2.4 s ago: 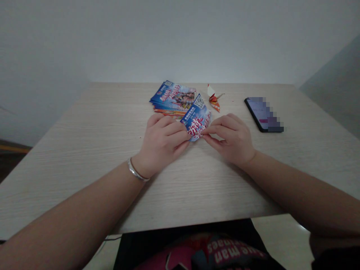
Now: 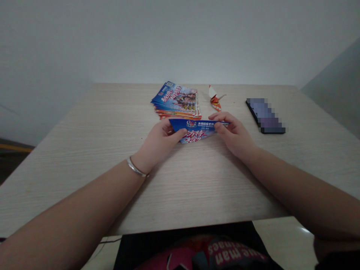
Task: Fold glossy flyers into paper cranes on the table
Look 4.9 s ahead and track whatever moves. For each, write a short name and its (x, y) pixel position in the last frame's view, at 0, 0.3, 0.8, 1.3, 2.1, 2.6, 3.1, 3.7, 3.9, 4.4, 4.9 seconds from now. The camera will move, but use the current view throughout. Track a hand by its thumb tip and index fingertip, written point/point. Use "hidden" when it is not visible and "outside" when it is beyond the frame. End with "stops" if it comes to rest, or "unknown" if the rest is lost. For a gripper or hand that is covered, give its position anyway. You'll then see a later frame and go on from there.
glossy blue folded flyer: (198, 130) (197, 131) (195, 135) (195, 135) (195, 133) (195, 134) (200, 125) (193, 128) (191, 129) (191, 130) (187, 131)
left hand: (188, 131)/(189, 122) (193, 151)/(196, 143) (191, 149)/(194, 147) (192, 152)/(198, 147) (191, 148)/(199, 145) (190, 150)/(200, 144) (190, 141)/(191, 137) (193, 143)/(193, 139) (193, 144)/(193, 140) (193, 142)/(191, 136) (195, 143)/(191, 138)
right hand: (213, 126)/(212, 124) (209, 126)/(213, 133) (202, 132)/(210, 132) (205, 135)/(205, 130) (203, 131)/(207, 127) (204, 128)/(209, 124) (211, 121)/(214, 118) (200, 139)/(198, 128) (199, 143)/(194, 134) (197, 143)/(193, 135) (196, 140)/(191, 136)

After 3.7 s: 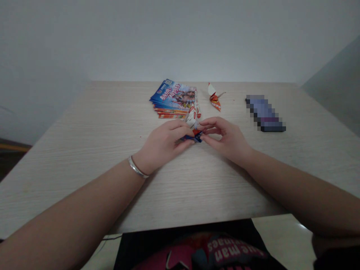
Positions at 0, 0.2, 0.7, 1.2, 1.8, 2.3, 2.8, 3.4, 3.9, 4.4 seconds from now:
glossy blue folded flyer: (193, 126) (192, 127) (192, 128) (188, 129) (186, 129) (185, 129) (188, 129) (191, 127) (189, 128) (189, 134)
left hand: (194, 141)/(194, 138) (194, 142)/(194, 138) (193, 140)/(192, 134) (195, 142)/(192, 136) (197, 142)/(194, 137) (196, 141)/(194, 136) (196, 143)/(195, 130) (193, 140)/(196, 130) (195, 139)/(197, 129) (197, 140)/(194, 137)
right hand: (201, 138)/(198, 126) (199, 141)/(195, 133) (197, 141)/(194, 134) (197, 139)/(192, 135) (196, 139)/(192, 138) (196, 140)/(191, 137) (197, 140)/(193, 138) stops

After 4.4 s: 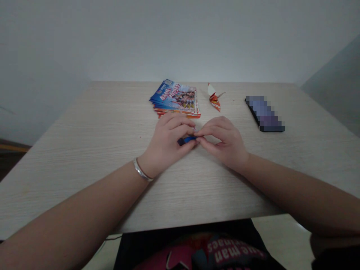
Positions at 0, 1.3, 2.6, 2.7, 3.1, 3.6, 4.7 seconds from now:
glossy blue folded flyer: (190, 135) (193, 125) (195, 125) (195, 123) (196, 124) (198, 129) (204, 120)
left hand: (197, 140)/(195, 137) (199, 143)/(195, 139) (192, 142)/(181, 143) (190, 140)/(181, 142) (190, 149)/(192, 142) (190, 151)/(182, 152) (204, 140)/(203, 118)
right hand: (200, 137)/(196, 139) (198, 136)/(195, 126) (203, 132)/(203, 127) (204, 131)/(203, 124) (206, 135)/(207, 119) (209, 135)/(208, 135) (215, 128)/(217, 128)

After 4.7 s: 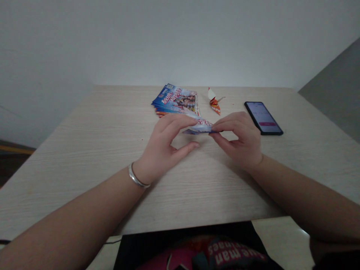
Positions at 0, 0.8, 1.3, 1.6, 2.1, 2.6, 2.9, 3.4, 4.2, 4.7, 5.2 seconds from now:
left hand: (200, 145)/(199, 124) (193, 141)/(195, 137) (193, 142)/(193, 141) (195, 144)/(192, 144) (194, 143)/(192, 141) (197, 144)/(196, 144) (197, 145)/(194, 144) (194, 142)/(191, 145) (192, 141)/(189, 143) (193, 141)/(189, 145) (196, 146)/(192, 149)
right hand: (211, 133)/(212, 134) (202, 140)/(205, 138) (200, 142)/(201, 141) (198, 145)/(200, 146) (200, 143)/(200, 143) (200, 141)/(201, 141) (200, 142)/(201, 141) (201, 139)/(202, 138) (204, 139)/(204, 140) (202, 140)/(201, 140) (200, 143)/(200, 145)

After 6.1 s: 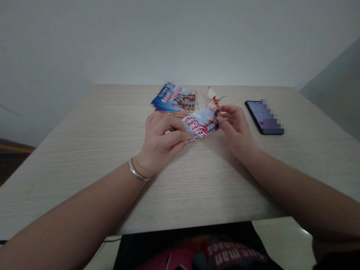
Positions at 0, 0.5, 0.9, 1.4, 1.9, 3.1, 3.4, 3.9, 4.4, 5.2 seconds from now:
glossy blue folded flyer: (200, 122) (199, 118) (201, 133) (198, 139) (197, 142) (193, 137) (194, 136) (194, 130) (194, 131) (195, 133)
left hand: (192, 140)/(189, 141) (189, 134)/(178, 104) (193, 147)/(194, 137) (189, 147)/(182, 145) (195, 158)/(188, 153) (191, 149)/(185, 150) (190, 147)/(184, 149) (187, 138)/(179, 143) (187, 136)/(178, 147) (187, 143)/(188, 138)
right hand: (218, 120)/(221, 109) (214, 124)/(212, 115) (214, 124)/(210, 127) (208, 135)/(212, 139) (208, 139)/(206, 138) (208, 151)/(202, 150) (211, 151)/(205, 149) (212, 143)/(212, 144) (212, 140)/(209, 141) (213, 139)/(205, 140)

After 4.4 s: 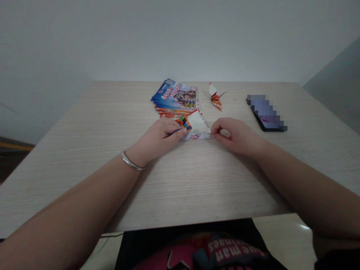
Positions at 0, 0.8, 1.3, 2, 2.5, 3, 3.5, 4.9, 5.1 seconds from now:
glossy blue folded flyer: (195, 127) (196, 129) (192, 133) (193, 128) (198, 133) (199, 137) (198, 141) (186, 129) (189, 132)
left hand: (188, 131)/(178, 142) (187, 138)/(189, 134) (191, 131)/(189, 132) (193, 139)/(182, 122) (193, 149)/(191, 148) (196, 147)/(194, 147) (200, 150)/(197, 145) (196, 137)/(194, 133) (196, 136)/(194, 134)
right hand: (213, 136)/(211, 137) (214, 135)/(207, 135) (209, 143)/(201, 144) (213, 134)/(212, 128) (222, 128)/(221, 127) (215, 134)/(209, 139) (202, 143)/(201, 145) (194, 148)/(202, 132) (199, 136)/(201, 133)

